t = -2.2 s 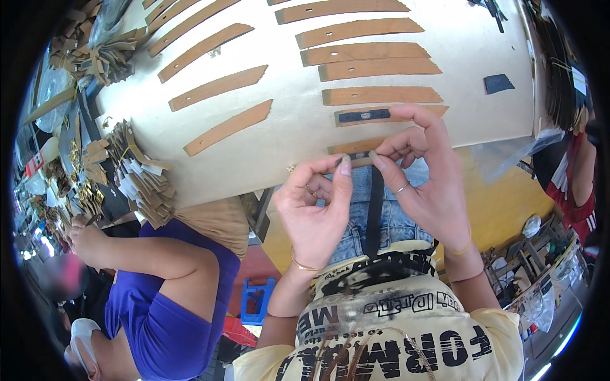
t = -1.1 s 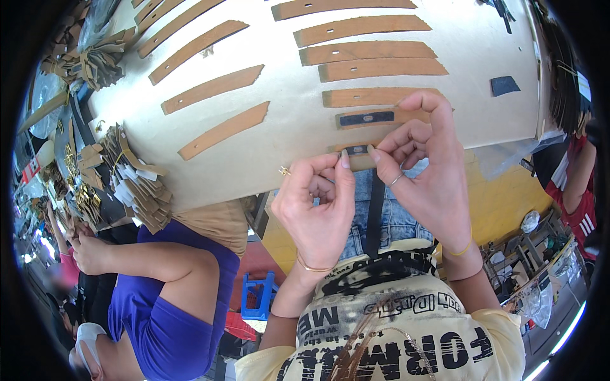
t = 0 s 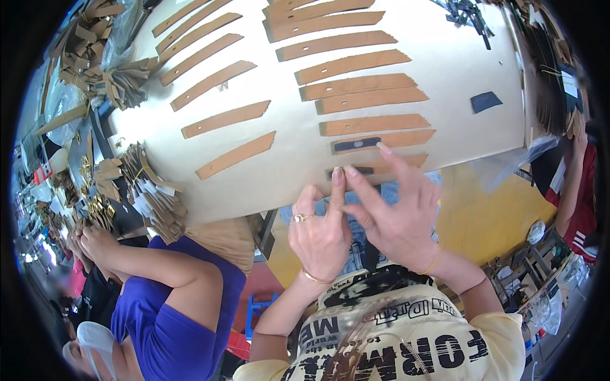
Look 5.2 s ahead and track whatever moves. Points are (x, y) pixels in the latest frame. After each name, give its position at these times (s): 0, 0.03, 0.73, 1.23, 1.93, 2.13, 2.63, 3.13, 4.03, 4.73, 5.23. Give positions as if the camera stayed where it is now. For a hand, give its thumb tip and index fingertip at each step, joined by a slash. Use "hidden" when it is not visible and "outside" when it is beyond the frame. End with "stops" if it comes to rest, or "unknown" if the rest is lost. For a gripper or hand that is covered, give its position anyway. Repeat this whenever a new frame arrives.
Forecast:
small black slotted strip: hidden hidden (491, 39) (514, 68) (344, 140) (346, 138) (349, 121) (349, 117) (355, 120) stops
small black slotted strip: hidden hidden hidden hidden hidden hidden hidden hidden hidden (483, 28) (400, 96)
left hand: (332, 208)/(340, 169) (331, 209)/(339, 169) (324, 201)/(307, 168) (344, 205)/(343, 175) (340, 161)/(337, 160) (336, 152)/(328, 151) (340, 143)/(328, 144) (340, 141)/(329, 145) (312, 167)/(334, 136) (298, 163)/(296, 133) (368, 147)/(374, 119)
right hand: (358, 198)/(360, 170) (356, 200)/(357, 169) (482, 55)/(500, 26) (516, 82)/(520, 63) (377, 168)/(379, 122) (373, 151)/(385, 117) (375, 132)/(386, 111) (375, 127)/(385, 112) (378, 147)/(354, 126) (488, 50)/(496, 14) (441, 118)/(467, 66)

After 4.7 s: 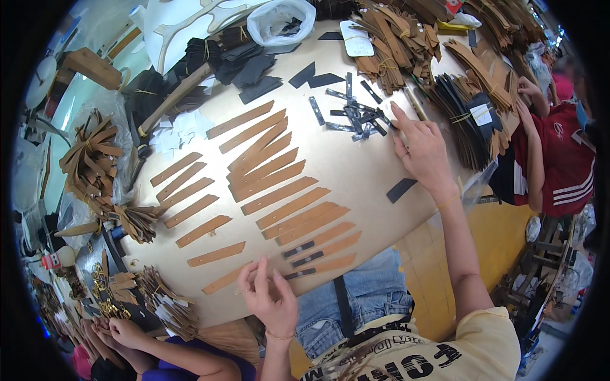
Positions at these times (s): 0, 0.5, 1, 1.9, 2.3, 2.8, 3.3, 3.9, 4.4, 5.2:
small black slotted strip: (388, 122) (317, 226) (302, 261) (313, 242) (311, 258) (312, 258) (292, 252) (295, 234) stops
left hand: (273, 276)/(267, 257) (310, 260)/(312, 240) (306, 264)/(308, 253) (327, 265)/(321, 253) (305, 263)/(305, 249) (294, 262)/(298, 244) (296, 263)/(290, 248) (293, 242)/(289, 234) (295, 242)/(289, 236) (289, 244)/(283, 237)
right hand: (399, 136)/(394, 105) (357, 225)/(356, 190) (326, 259)/(323, 223) (323, 259)/(324, 254) (395, 172)/(387, 177) (327, 256)/(321, 217) (310, 256)/(301, 228) (314, 230)/(314, 206) (312, 229)/(316, 213) (313, 254)/(311, 226)

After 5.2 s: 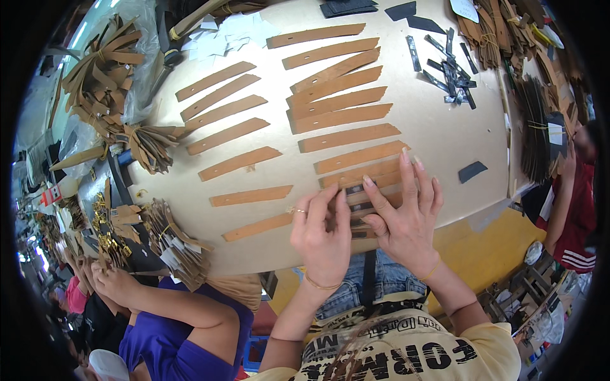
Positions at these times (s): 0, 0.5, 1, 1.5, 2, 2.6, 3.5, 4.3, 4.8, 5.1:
small black slotted strip: hidden hidden hidden hidden hidden hidden (459, 95) (485, 143) (450, 179) (357, 197)
small black slotted strip: hidden hidden hidden hidden hidden hidden hidden (465, 132) (458, 121) (458, 121)
left hand: (340, 197)/(336, 187) (323, 220)/(334, 195) (319, 218)/(326, 201) (327, 215)/(337, 199) (329, 211)/(338, 196) (339, 201)/(333, 194) (369, 207)/(372, 194) (456, 151)/(448, 137) (423, 176)/(424, 159) (338, 204)/(341, 200)
right hand: (366, 215)/(367, 181) (360, 214)/(360, 181) (365, 212)/(365, 187) (354, 207)/(352, 191) (354, 204)/(355, 189) (378, 190)/(375, 179) (458, 105)/(467, 102) (483, 160)/(491, 156) (455, 191)/(461, 189) (384, 210)/(380, 186)

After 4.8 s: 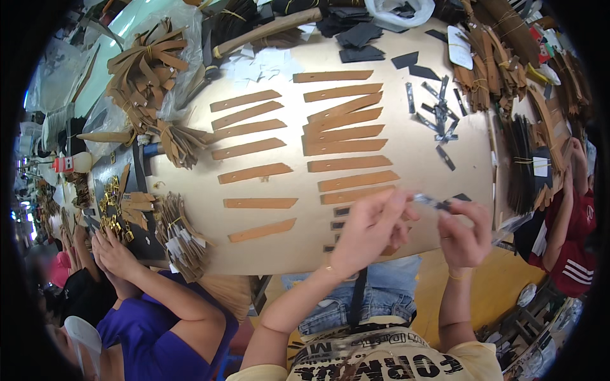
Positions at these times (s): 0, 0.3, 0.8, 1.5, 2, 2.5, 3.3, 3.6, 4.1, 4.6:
small black slotted strip: (431, 202) (350, 208) (339, 198) (340, 195) (333, 197) (340, 196) stops
small black slotted strip: (445, 157) (445, 157) (445, 157) (445, 157) (445, 157) (445, 157) (445, 152) (367, 220) (345, 195) hidden
left hand: (409, 200)/(412, 188) (335, 218)/(338, 216) (332, 205)/(325, 207) (333, 204)/(326, 207) (319, 209)/(319, 200) (317, 225)/(329, 202) (334, 219)/(343, 200) (364, 228)/(362, 205) (331, 197)/(322, 186) (328, 194)/(324, 186)
right hand: (439, 216)/(442, 212) (374, 227)/(371, 203) (359, 207)/(372, 170) (359, 202)/(373, 166) (358, 202)/(372, 167) (363, 214)/(348, 197) (449, 169)/(457, 149) (389, 224)/(389, 196) (361, 196)/(360, 169) (362, 202)/(378, 181)

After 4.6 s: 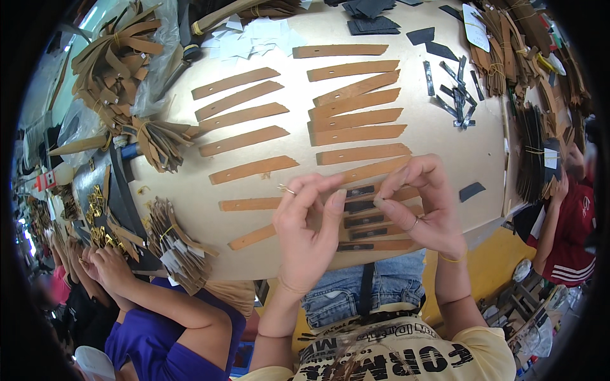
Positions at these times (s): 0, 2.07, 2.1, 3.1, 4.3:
small black slotted strip: hidden hidden hidden (434, 196) (339, 154)
left hand: (340, 189)/(336, 180) (321, 207)/(337, 180) (319, 206)/(334, 179) (406, 218)/(400, 184) (327, 167)/(321, 168)
right hand: (381, 200)/(400, 177) (415, 184)/(409, 161) (426, 178)/(425, 153) (415, 226)/(467, 181) (356, 162)/(355, 154)

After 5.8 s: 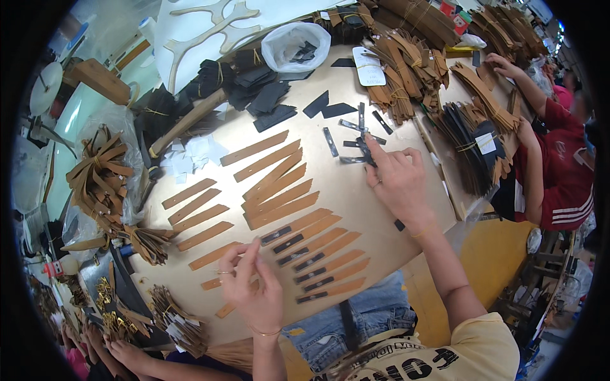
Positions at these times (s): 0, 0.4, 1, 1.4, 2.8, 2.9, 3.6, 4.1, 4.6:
small black slotted strip: (366, 151) (366, 170) (276, 225) (275, 234) (348, 214) (348, 213) (349, 218) (351, 225) (294, 229)
left hand: (255, 260)/(256, 240) (316, 246)/(309, 223) (263, 231)/(263, 229) (267, 240)/(262, 230) (338, 246)/(341, 222) (339, 245)/(342, 221) (333, 244)/(338, 224) (335, 246)/(339, 231) (277, 245)/(279, 239)
right hand: (377, 166)/(373, 135) (378, 185)/(389, 139) (291, 217)/(291, 189) (286, 229)/(283, 202) (355, 241)/(352, 229) (356, 244)/(352, 227) (355, 245)/(350, 230) (357, 244)/(357, 240) (406, 204)/(415, 206)

